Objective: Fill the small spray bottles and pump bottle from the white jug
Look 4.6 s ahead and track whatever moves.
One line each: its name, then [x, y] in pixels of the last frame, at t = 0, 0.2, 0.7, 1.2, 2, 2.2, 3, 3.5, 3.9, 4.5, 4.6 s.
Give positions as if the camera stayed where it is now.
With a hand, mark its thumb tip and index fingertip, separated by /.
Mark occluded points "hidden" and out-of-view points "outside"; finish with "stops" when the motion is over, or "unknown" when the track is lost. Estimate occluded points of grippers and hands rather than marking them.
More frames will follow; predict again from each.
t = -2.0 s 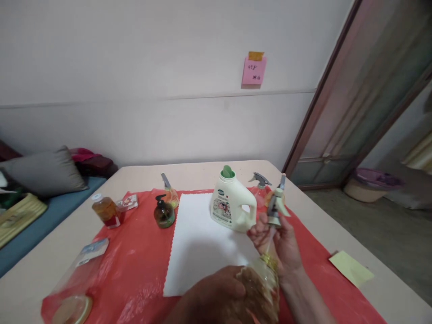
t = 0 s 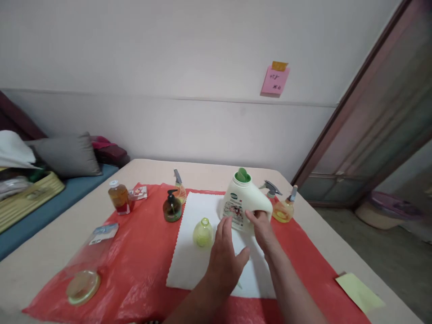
white jug with green spout: [244, 203] [260, 208] [291, 228] stops
left hand: [246, 247]/[231, 217] [253, 240]/[228, 215] [241, 221]/[238, 219] [221, 213]/[234, 218] stops
right hand: [246, 209]/[250, 198] [255, 211]/[272, 194] [264, 234]/[277, 200] [265, 234]/[258, 207] [261, 229]/[251, 207] stops

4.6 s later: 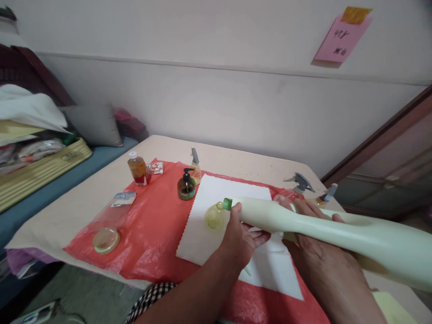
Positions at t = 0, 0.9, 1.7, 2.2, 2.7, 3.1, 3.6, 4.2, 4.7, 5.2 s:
right hand: [288, 227]/[284, 200] [290, 228]/[279, 199] [291, 230]/[280, 201] [288, 230]/[283, 201] [273, 235]/[283, 198] stops

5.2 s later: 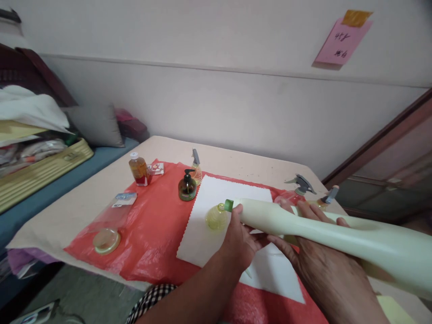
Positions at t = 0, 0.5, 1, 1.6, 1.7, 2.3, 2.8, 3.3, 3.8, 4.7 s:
white jug with green spout: [331, 235] [333, 235] [334, 236] [340, 237] [339, 237] [335, 234] [291, 204] [275, 198] [283, 196] [283, 196]
clear yellow spray bottle: [216, 218] [216, 218] [216, 218] [216, 218] [216, 218] [216, 218] [216, 218] [216, 218] [216, 218] [232, 223]
grey and pale green spray head: [248, 274] [248, 274] [248, 274] [248, 274] [248, 274] [248, 274] [248, 274] [248, 274] [246, 258] [421, 242]
left hand: [241, 204]/[258, 207] [241, 204]/[258, 207] [241, 204]/[258, 207] [241, 204]/[258, 208] [241, 205]/[258, 208] [242, 204]/[255, 208] [251, 198]/[246, 187] [221, 184]/[227, 185] [223, 197]/[209, 189] [230, 237]/[230, 216]
right hand: [275, 236]/[286, 201] [273, 236]/[285, 199] [275, 235]/[287, 201] [274, 233]/[286, 200] [274, 234]/[285, 200] [279, 237]/[288, 203] [279, 215]/[306, 195] [269, 206]/[274, 197] [241, 247]/[238, 245] [313, 213]/[313, 208]

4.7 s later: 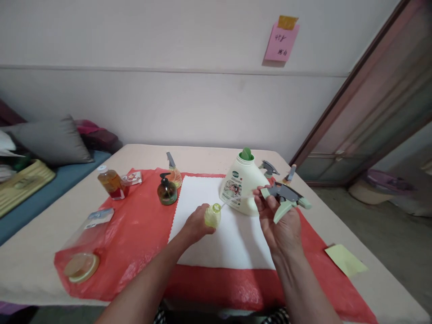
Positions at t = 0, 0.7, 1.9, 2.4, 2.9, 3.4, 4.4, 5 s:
clear yellow spray bottle: [212, 217] [224, 219] [233, 216] [238, 223] [238, 223] [236, 222] [252, 224] [263, 218]
grey and pale green spray head: [283, 197] [240, 209] [238, 202] [243, 197] [241, 198] [240, 198] [288, 184] [307, 187]
left hand: [212, 230]/[211, 211] [224, 235]/[222, 213] [234, 232]/[227, 209] [244, 240]/[233, 213] [244, 240]/[232, 212] [243, 239]/[232, 211] [239, 209]/[248, 223] [261, 234]/[244, 206]
right hand: [266, 192]/[268, 188] [233, 208]/[230, 199] [240, 202]/[244, 196] [247, 198]/[244, 192] [245, 199]/[242, 194] [242, 200]/[239, 196] [280, 192]/[269, 193] [290, 191]/[280, 194]

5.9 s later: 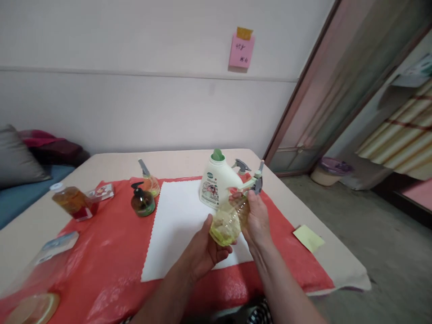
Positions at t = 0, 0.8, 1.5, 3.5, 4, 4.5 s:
clear yellow spray bottle: hidden [286, 213] [271, 211] hidden [249, 194] [249, 194]
grey and pale green spray head: [256, 183] [271, 181] [269, 185] hidden [253, 179] [253, 179]
left hand: [214, 212]/[230, 224] [225, 219]/[214, 206] [223, 218]/[212, 208] [210, 219]/[208, 216] [178, 202]/[174, 202] [153, 200]/[146, 188]

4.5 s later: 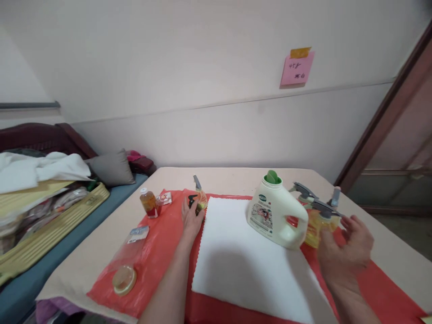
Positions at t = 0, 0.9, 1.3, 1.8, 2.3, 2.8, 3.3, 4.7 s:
white jug with green spout: [275, 213] [275, 213] [275, 213] [275, 213] [275, 213] [275, 208] [287, 217] [336, 247]
dark green pump bottle: [196, 207] [240, 236] [247, 235] [250, 230] [238, 234] [233, 236] stops
black pump head: [192, 199] [216, 203] [191, 202] [215, 227] stops
left hand: [204, 212]/[199, 199] [220, 209]/[218, 203] [194, 202]/[192, 199] [221, 227]/[218, 228] [242, 227]/[234, 217] [242, 246]/[229, 219] [247, 229]/[233, 212] [254, 224]/[265, 228]
right hand: [322, 226]/[339, 213] [259, 229]/[241, 225] [255, 243]/[256, 221] [264, 231]/[261, 220] [265, 227]/[263, 221] [272, 217]/[282, 208] [279, 221]/[290, 214] [290, 244]/[288, 219]

